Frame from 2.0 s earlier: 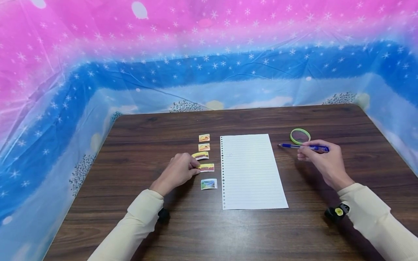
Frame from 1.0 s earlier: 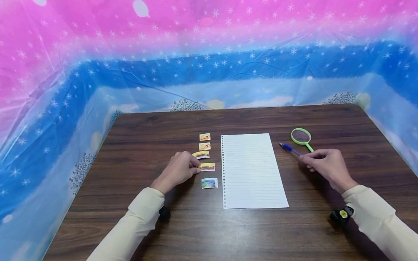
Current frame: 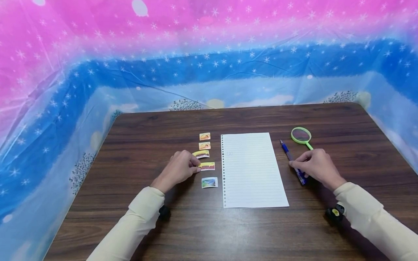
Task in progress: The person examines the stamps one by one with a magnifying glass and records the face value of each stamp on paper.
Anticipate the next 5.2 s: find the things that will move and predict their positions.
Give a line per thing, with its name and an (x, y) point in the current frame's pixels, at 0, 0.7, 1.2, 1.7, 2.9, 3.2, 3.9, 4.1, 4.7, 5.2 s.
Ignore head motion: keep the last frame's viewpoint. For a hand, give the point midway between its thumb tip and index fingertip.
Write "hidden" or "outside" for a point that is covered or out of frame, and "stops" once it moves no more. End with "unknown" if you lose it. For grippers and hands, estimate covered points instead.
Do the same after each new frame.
green magnifying glass: (306, 141) (306, 141) (306, 141) (306, 141) (305, 143) (301, 142) (279, 145) (271, 147) (247, 156) (234, 164)
right hand: (284, 164) (287, 159) (299, 151) (307, 152) (306, 153) (303, 152) (284, 153) (276, 155) (254, 163) (243, 169)

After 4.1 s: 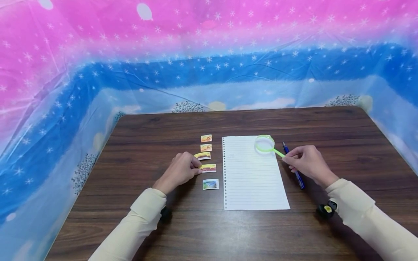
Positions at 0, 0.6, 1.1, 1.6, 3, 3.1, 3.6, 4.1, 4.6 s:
green magnifying glass: (272, 149) (248, 158) (235, 166) (225, 169) (227, 168) (231, 166) (253, 155) (279, 148) (295, 145)
right hand: (278, 158) (256, 165) (244, 171) (235, 175) (236, 173) (240, 172) (261, 163) (282, 157) (297, 155)

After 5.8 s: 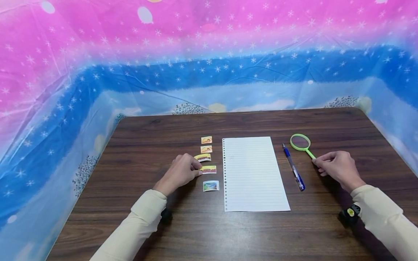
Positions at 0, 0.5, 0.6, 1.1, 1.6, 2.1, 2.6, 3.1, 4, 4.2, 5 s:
blue ballpoint pen: (293, 167) (293, 167) (293, 167) (293, 167) (293, 167) (293, 167) (292, 166) (293, 165) (295, 154) (295, 151) (293, 144)
left hand: (199, 169) (199, 169) (200, 169) (203, 168) (217, 169) (228, 174) (237, 184) stops
right hand: (306, 160) (306, 160) (307, 159) (302, 157) (290, 159) (283, 164) (283, 165) (284, 164) (285, 153) (284, 151) (283, 144)

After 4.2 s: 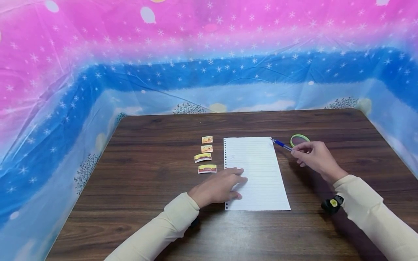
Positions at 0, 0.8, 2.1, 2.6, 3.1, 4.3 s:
blue ballpoint pen: (295, 152) (293, 144) (287, 137) (286, 135) (278, 138) (263, 145)
right hand: (284, 151) (284, 144) (277, 136) (271, 134) (261, 139) (245, 149)

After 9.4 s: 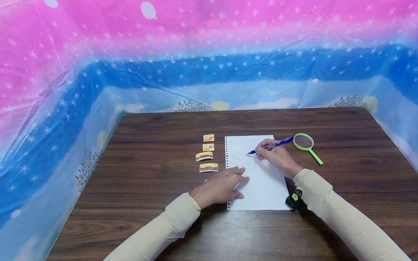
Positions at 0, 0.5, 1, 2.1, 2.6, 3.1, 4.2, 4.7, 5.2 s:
blue ballpoint pen: (270, 146) (269, 146) (269, 147) (270, 145) (269, 145) (269, 145) (282, 147) (292, 148) (301, 150)
right hand: (250, 149) (249, 148) (249, 149) (251, 148) (250, 148) (250, 148) (262, 148) (274, 147) (285, 148)

